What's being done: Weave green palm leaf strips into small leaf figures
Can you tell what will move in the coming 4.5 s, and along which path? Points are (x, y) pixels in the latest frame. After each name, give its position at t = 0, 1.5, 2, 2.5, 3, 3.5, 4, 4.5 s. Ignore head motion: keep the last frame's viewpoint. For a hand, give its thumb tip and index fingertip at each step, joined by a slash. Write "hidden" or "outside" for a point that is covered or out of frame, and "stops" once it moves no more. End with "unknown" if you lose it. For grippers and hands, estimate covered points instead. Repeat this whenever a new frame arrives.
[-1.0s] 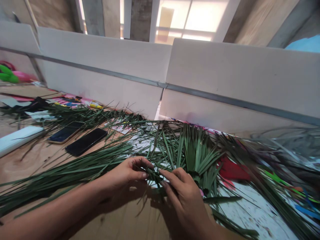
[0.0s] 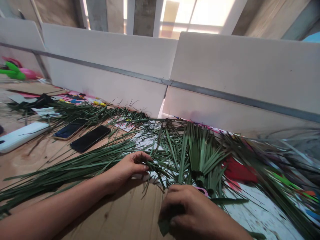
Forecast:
woven green palm leaf figure: (154, 167) (160, 175) (159, 176) (161, 180) (161, 181) stops
left hand: (152, 170)/(150, 161) (157, 179)/(156, 170) (158, 181)/(156, 171) (161, 187)/(158, 175) (160, 187)/(158, 176) (162, 188)/(158, 177) (164, 180)/(155, 178) (165, 182)/(155, 180)
right hand: (177, 221)/(161, 223) (169, 176)/(167, 176) (170, 183)/(165, 182) (168, 183)/(168, 185) (170, 183)/(169, 188) (169, 185)/(170, 191) stops

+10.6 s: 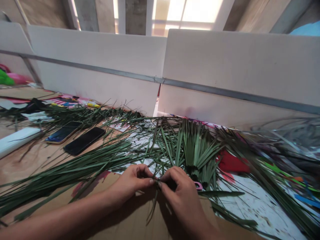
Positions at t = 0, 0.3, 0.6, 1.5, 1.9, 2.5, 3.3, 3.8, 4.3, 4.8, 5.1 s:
woven green palm leaf figure: (156, 181) (156, 178) (156, 179) (156, 174) (157, 168) (155, 167) (163, 160) (160, 160) (152, 153) (157, 165) (157, 167)
left hand: (159, 184)/(151, 180) (157, 178)/(149, 175) (158, 180)/(151, 177) (156, 174)/(149, 172) (151, 164)/(146, 161) (150, 162)/(144, 158) (158, 172)/(157, 165) (172, 163)/(165, 162) (153, 147)/(152, 149) (161, 163)/(160, 159) (160, 160)/(160, 157)
right hand: (162, 182)/(163, 188) (164, 180)/(159, 184) (163, 180)/(158, 185) (166, 177)/(161, 180) (165, 174)/(164, 165) (167, 175)/(163, 176) (173, 166)/(168, 162) (170, 169)/(168, 165) (159, 175)/(157, 178) (158, 178)/(155, 177) (156, 179)/(158, 183)

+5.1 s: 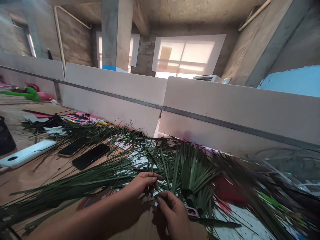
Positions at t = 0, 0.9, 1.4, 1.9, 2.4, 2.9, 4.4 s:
woven green palm leaf figure: (156, 186) (153, 181) (154, 181) (154, 181) (155, 182) (155, 182) (170, 184)
left hand: (159, 179)/(159, 177) (158, 171)/(155, 173) (160, 176)/(156, 177) (161, 176)/(156, 178) (161, 176)/(156, 177) (161, 176)/(155, 178) (164, 192)/(161, 189)
right hand: (155, 197)/(156, 203) (153, 202)/(151, 206) (149, 204)/(149, 208) (149, 206)/(150, 209) (148, 204)/(149, 209) (148, 204)/(149, 209) (180, 177)/(179, 181)

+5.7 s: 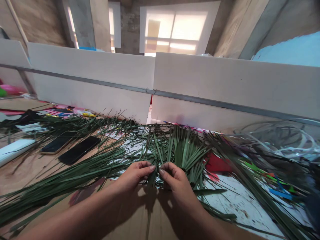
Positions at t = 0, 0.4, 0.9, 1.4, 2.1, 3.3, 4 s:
woven green palm leaf figure: (154, 173) (155, 174) (155, 173) (157, 172) (158, 171) (151, 164) (149, 160)
left hand: (158, 168)/(153, 172) (158, 168)/(152, 173) (158, 167)/(156, 169) (160, 174)/(157, 172) (157, 169)/(156, 167) (152, 158)/(150, 158) (148, 152)/(150, 158)
right hand: (158, 169)/(161, 175) (161, 171)/(160, 177) (160, 169)/(161, 173) (160, 168)/(162, 173) (162, 166)/(163, 170) (161, 168)/(163, 170) (153, 176)/(155, 178)

